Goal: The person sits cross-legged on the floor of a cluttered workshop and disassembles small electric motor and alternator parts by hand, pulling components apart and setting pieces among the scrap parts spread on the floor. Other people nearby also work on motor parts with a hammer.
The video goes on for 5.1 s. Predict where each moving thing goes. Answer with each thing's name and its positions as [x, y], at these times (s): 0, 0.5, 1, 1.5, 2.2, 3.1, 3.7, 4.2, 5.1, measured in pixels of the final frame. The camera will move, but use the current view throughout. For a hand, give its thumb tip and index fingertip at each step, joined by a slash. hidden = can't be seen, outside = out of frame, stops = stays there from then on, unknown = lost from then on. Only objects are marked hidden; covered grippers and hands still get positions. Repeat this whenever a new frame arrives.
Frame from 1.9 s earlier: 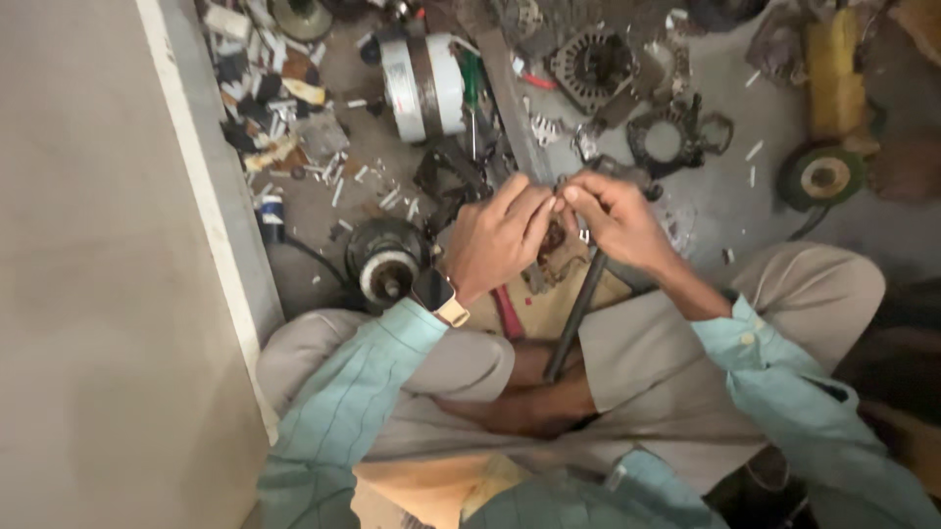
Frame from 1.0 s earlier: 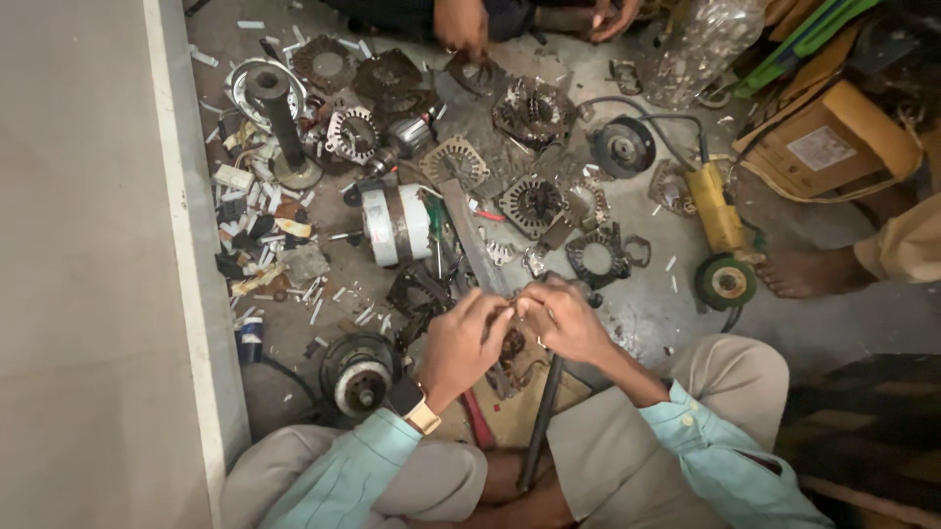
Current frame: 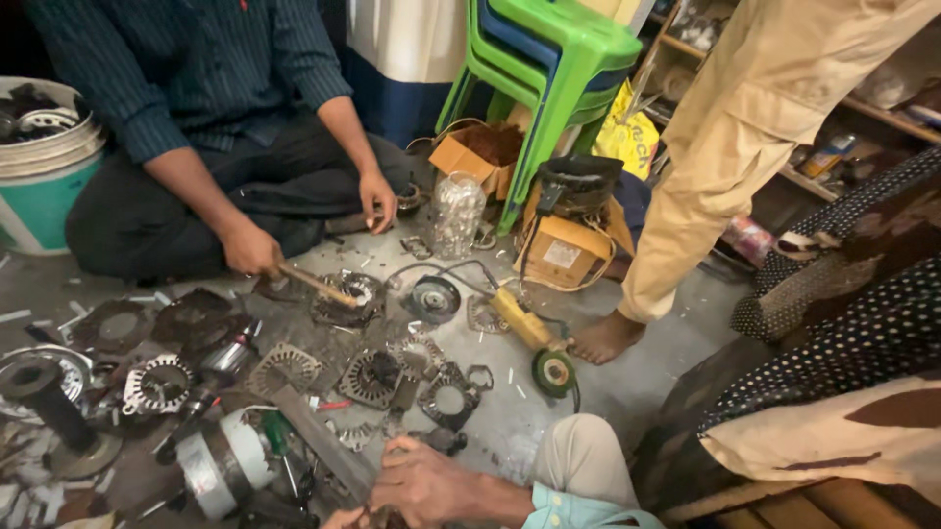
copper wire coil bundle: outside outside outside outside outside outside outside outside [356, 489]
small twisted copper wire piece: hidden hidden hidden hidden hidden [293, 527] [309, 523] [321, 527] hidden
left hand: [359, 456]/[371, 461] [353, 441]/[368, 445] [338, 448]/[356, 450] [335, 444]/[354, 446] [336, 421]/[357, 422] [283, 492]/[293, 475] [261, 489]/[323, 470] [265, 490]/[343, 473] [351, 498]/[362, 486]
right hand: [396, 517]/[379, 508] [368, 486]/[383, 506] [375, 510]/[369, 500] [372, 497]/[376, 491] [362, 488]/[354, 478] [390, 500]/[371, 490] [409, 528]/[388, 519] [406, 517]/[391, 504] [388, 447]/[382, 431]

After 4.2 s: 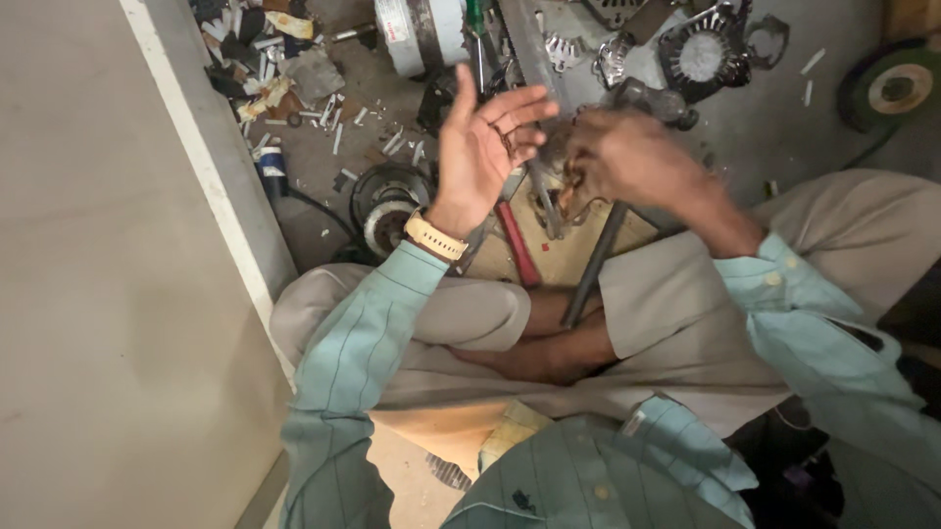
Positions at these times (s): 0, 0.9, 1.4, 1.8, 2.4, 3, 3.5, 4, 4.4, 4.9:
copper wire coil bundle: [570, 184] [560, 126] [546, 100] [552, 106] [531, 92] [545, 112] [566, 114] [528, 103] [543, 106] [539, 104]
left hand: [456, 70]/[542, 92] [543, 126]/[557, 118] [531, 111]/[543, 99] [539, 115]/[547, 105] [526, 104]/[526, 91] [538, 114]/[537, 103] [559, 137]/[556, 127] [512, 94]/[514, 82] [530, 108]/[533, 97] [528, 107]/[533, 98]
right hand: [585, 172]/[576, 151] [619, 89]/[622, 62] [578, 132]/[574, 103] [574, 130]/[573, 123] [608, 100]/[616, 79] [573, 122]/[578, 103] [576, 122]/[575, 116] [587, 118]/[584, 113] [587, 112]/[585, 109] [586, 113]/[592, 76]

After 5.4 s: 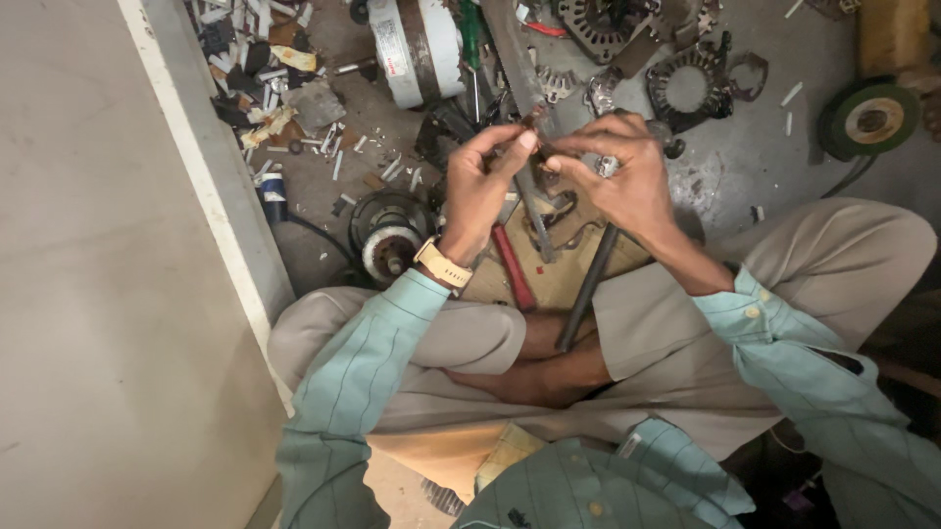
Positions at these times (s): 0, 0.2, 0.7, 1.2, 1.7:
copper wire coil bundle: [537, 135] [539, 146] [545, 137] [561, 139] [532, 123]
left hand: [528, 142]/[532, 134] [534, 144]/[535, 139] [550, 162]/[547, 145] [547, 154]/[542, 133] [528, 141]/[524, 127]
right hand: [553, 171]/[561, 145] [552, 168]/[560, 156] [559, 164]/[563, 153] [588, 156]/[585, 146] [561, 157]/[557, 151]

